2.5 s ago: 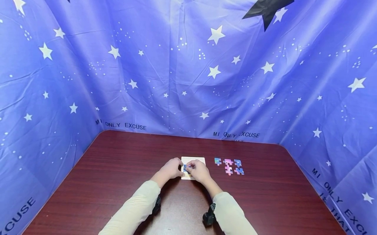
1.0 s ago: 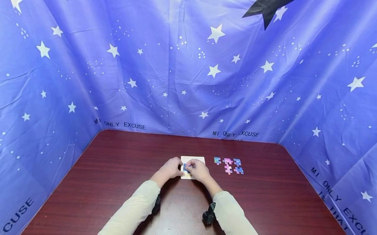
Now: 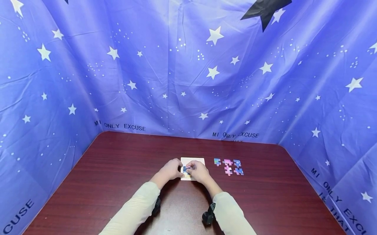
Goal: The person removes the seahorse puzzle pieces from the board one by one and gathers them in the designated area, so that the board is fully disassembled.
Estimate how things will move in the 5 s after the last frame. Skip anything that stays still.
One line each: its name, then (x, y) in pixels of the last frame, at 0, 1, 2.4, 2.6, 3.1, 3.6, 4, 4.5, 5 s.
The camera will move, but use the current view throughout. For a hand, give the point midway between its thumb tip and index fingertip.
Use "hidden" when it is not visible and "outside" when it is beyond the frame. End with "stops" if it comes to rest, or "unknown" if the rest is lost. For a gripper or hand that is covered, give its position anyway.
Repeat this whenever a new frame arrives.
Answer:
right hand: (189, 170) (189, 170) (189, 170) (189, 170) (190, 169) (190, 169) (191, 168) (191, 167) (195, 165)

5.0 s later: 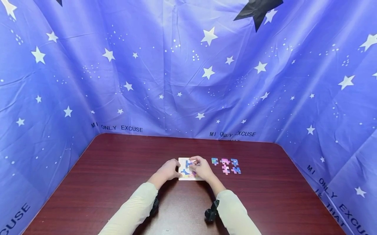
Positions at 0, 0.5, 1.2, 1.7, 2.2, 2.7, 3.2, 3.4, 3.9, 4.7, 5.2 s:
blue puzzle edge piece: (188, 164) (194, 164) (206, 166) (214, 168) stops
left hand: (183, 173) (183, 173) (183, 173) (183, 173) (183, 173) (183, 174) (183, 174) (184, 173) (189, 177) (188, 181) (188, 181)
right hand: (192, 164) (197, 164) (208, 166) (218, 167) (223, 168) (220, 168) (218, 171) (218, 172) (220, 171) (211, 172) (204, 175)

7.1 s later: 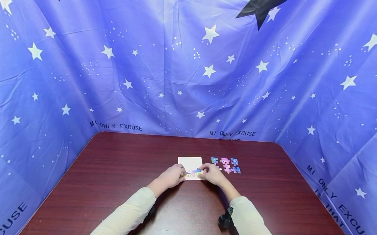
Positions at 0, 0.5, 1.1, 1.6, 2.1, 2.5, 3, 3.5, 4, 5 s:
blue and yellow puzzle corner piece: (199, 172) (199, 172) (199, 172) (199, 172) (199, 172) (201, 171) (208, 171) (213, 173) (217, 174) (228, 175)
right hand: (202, 174) (202, 174) (202, 172) (202, 172) (203, 171) (205, 171) (212, 171) (217, 172) (222, 172) (232, 174)

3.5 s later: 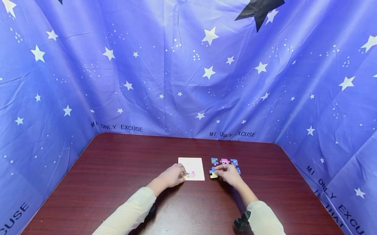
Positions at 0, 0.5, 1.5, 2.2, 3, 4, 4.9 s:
blue and yellow puzzle corner piece: (213, 173) (217, 174) (228, 176) (233, 177) (239, 179) stops
right hand: (217, 172) (222, 173) (232, 175) (237, 176) (244, 178) stops

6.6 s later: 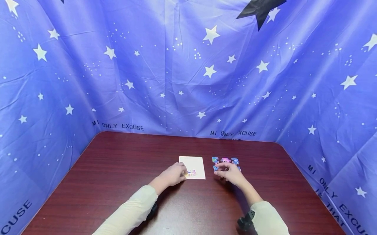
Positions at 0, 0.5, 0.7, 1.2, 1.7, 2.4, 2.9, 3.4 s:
right hand: (218, 171) (211, 171) (208, 170) (204, 170) (200, 171) (196, 174) stops

